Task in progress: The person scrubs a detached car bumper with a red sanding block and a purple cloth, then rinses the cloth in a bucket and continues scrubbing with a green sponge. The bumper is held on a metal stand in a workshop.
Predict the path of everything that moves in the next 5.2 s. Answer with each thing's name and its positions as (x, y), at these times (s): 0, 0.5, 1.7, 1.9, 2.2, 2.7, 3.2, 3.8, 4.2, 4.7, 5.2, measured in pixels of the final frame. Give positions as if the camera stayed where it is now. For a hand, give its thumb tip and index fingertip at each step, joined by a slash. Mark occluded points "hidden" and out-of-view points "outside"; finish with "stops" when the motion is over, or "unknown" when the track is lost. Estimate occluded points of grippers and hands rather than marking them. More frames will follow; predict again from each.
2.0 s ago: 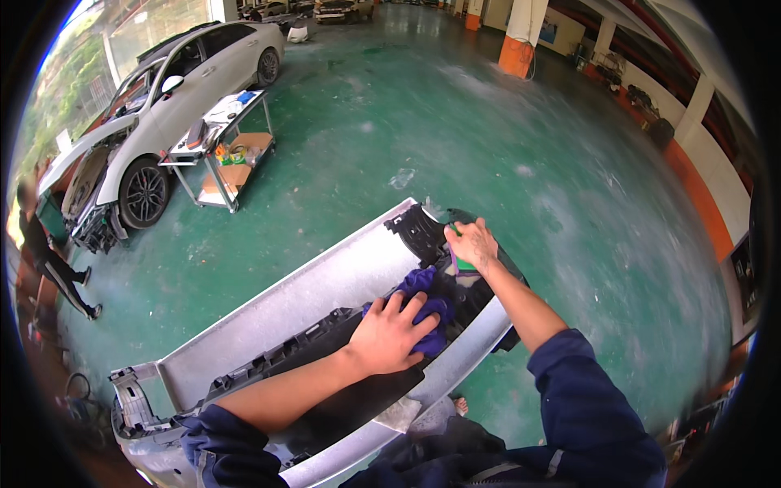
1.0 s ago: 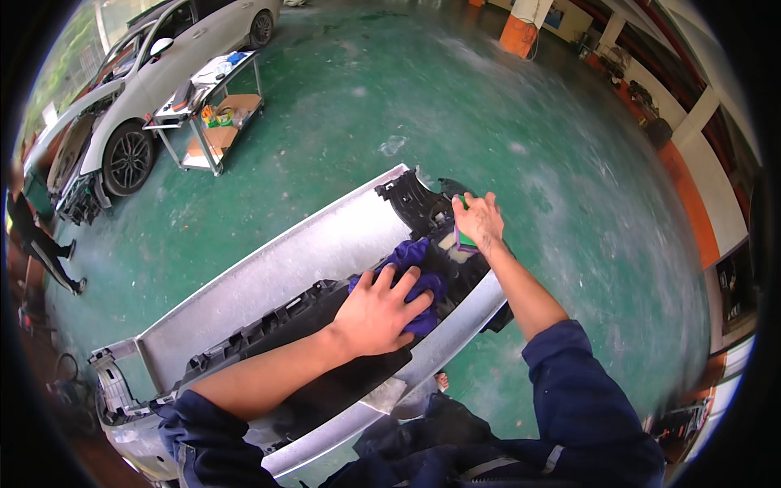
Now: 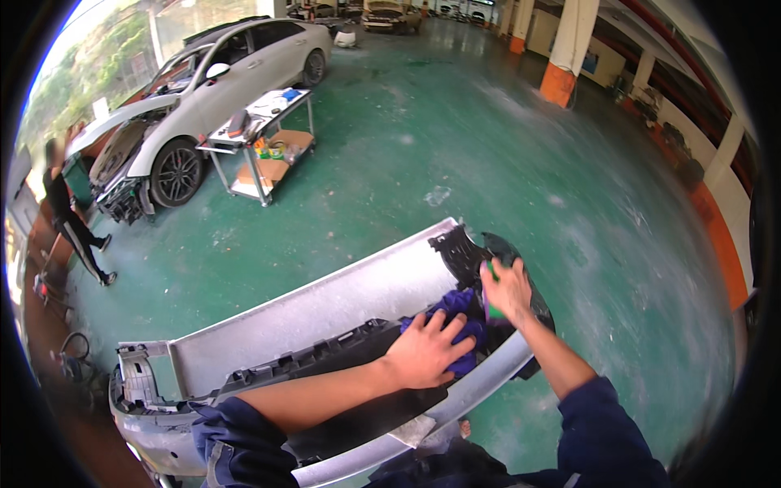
green and purple sanding block: (494, 294) (499, 297) (500, 301) (520, 277) (522, 278) (508, 305) (506, 283) (505, 292) (508, 280) (496, 299) (507, 302)
right hand: (483, 274)/(494, 265) (486, 270)/(496, 262) (489, 271)/(499, 262) (502, 254)/(513, 249) (505, 254)/(516, 249) (494, 276)/(504, 264) (491, 262)/(502, 256) (490, 265)/(502, 259) (493, 258)/(505, 255) (486, 271)/(497, 260) (490, 283)/(501, 269)

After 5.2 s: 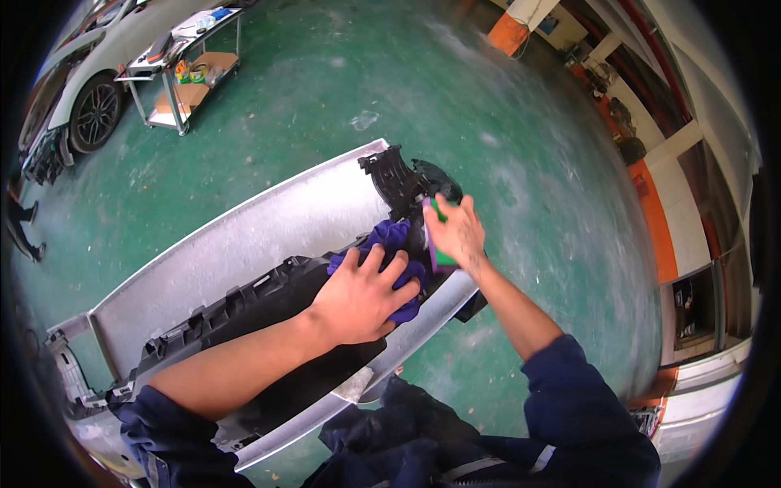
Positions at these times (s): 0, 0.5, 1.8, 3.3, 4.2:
green and purple sanding block: (441, 235) (455, 232) (432, 203) (427, 233) (449, 211)
right hand: (422, 213)/(434, 198) (435, 212)/(443, 196) (412, 176)/(420, 169) (421, 203)/(432, 196) (435, 189)/(446, 187)

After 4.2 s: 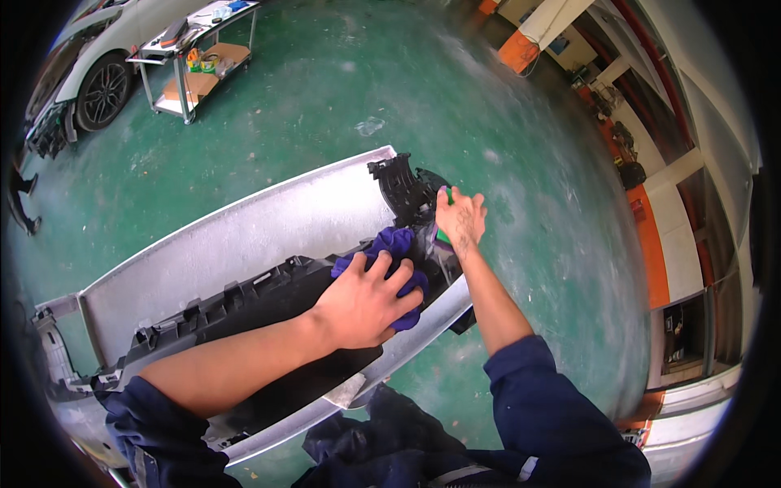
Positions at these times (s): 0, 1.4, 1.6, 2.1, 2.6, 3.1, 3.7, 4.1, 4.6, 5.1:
green and purple sanding block: (445, 221) (435, 239) (446, 232) (424, 239) (443, 223) (424, 248) (434, 250) (426, 253) (436, 228) (434, 234)
purple cloth: (386, 276) (376, 275) (382, 275) (371, 273) (384, 276) (370, 275) (374, 275) stops
right hand: (433, 199)/(444, 197) (425, 215)/(436, 204) (431, 207)/(441, 201) (420, 209)/(431, 202) (427, 200)/(436, 196) (416, 220)/(424, 205) (424, 228)/(433, 214) (417, 221)/(424, 210) (420, 207)/(430, 197) (425, 202)/(434, 195)

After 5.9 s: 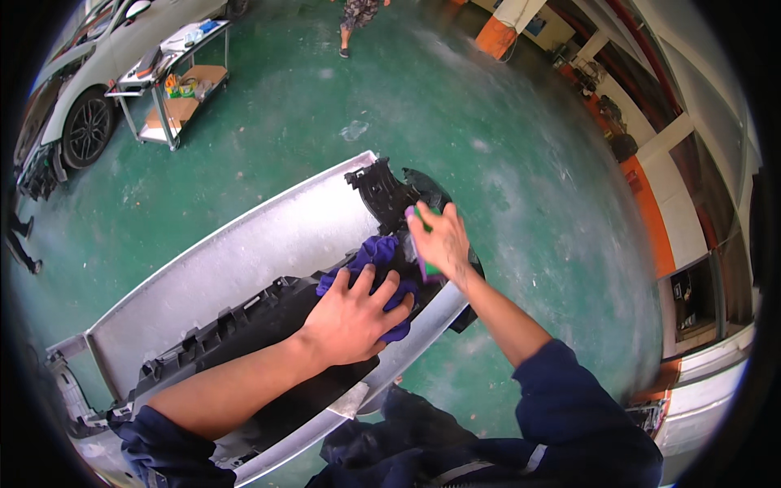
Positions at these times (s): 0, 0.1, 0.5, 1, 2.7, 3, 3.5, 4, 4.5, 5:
green and purple sanding block: (426, 245) (428, 258) (455, 238) (443, 259) (451, 229) (449, 227) (446, 251) (438, 257) (453, 225) (434, 248)
right hand: (416, 223)/(423, 208) (415, 227)/(423, 211) (437, 222)/(445, 209) (424, 227)/(433, 212) (438, 199)/(450, 194) (436, 198)/(447, 193) (429, 225)/(438, 212) (421, 230)/(431, 217) (439, 199)/(449, 195) (418, 222)/(428, 208)

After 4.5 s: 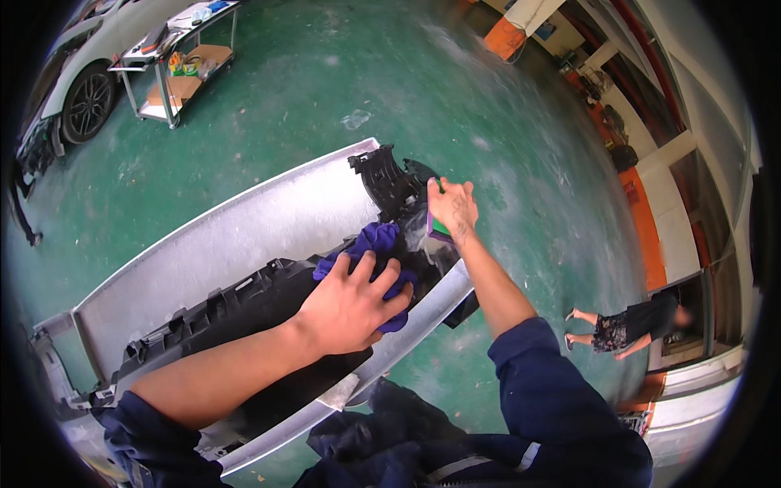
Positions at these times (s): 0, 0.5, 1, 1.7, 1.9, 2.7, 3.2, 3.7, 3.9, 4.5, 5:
green and purple sanding block: (439, 213) (420, 236) (426, 259) (442, 246) (439, 252) (409, 237) (441, 217) (424, 233) (417, 237) (426, 255) (431, 237)
purple cloth: (370, 274) (361, 274) (361, 275) (368, 274) (366, 273) (354, 272) (372, 273) (361, 273) (360, 273) (358, 273) (365, 274)
left hand: (377, 335)/(408, 291) (368, 331)/(398, 287) (366, 332)/(397, 288) (371, 334)/(403, 291) (370, 329)/(402, 286) (359, 328)/(391, 284) (371, 332)/(409, 289) (362, 329)/(397, 286) unknown
right hand: (426, 187)/(437, 183) (405, 209)/(414, 195) (406, 240)/(413, 217) (426, 221)/(434, 207) (421, 228)/(429, 212) (395, 209)/(407, 201) (435, 186)/(445, 188) (413, 199)/(423, 194) (403, 210)/(414, 198) (410, 230)/(418, 214) (419, 210)/(430, 199)

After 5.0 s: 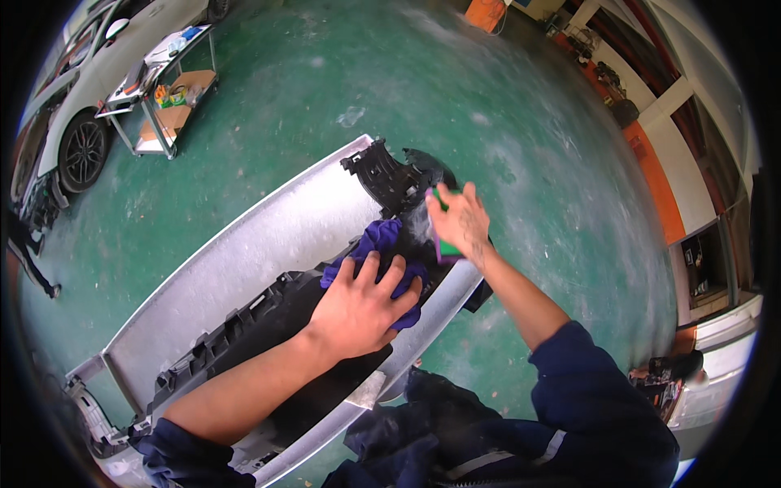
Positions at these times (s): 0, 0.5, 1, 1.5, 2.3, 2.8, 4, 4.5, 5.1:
green and purple sanding block: (445, 226) (431, 209) (420, 238) (489, 300) (421, 245) (435, 218) (439, 234) (449, 225) (432, 236)
purple cloth: (381, 272) (374, 271) (374, 272) (432, 207) (362, 296) (378, 290) stops
left hand: (388, 328)/(418, 281) (387, 327)/(411, 279) (380, 328)/(408, 280) (439, 220)/(446, 193) (365, 346)/(368, 287) (374, 336)/(391, 278) stops
right hand: (429, 200)/(439, 187) (416, 180)/(428, 172) (403, 219)/(410, 198) (493, 281)/(485, 268) (402, 227)/(403, 211) (414, 191)/(422, 179) (419, 212)/(423, 196) (429, 209)/(433, 192) (413, 213)/(418, 199)

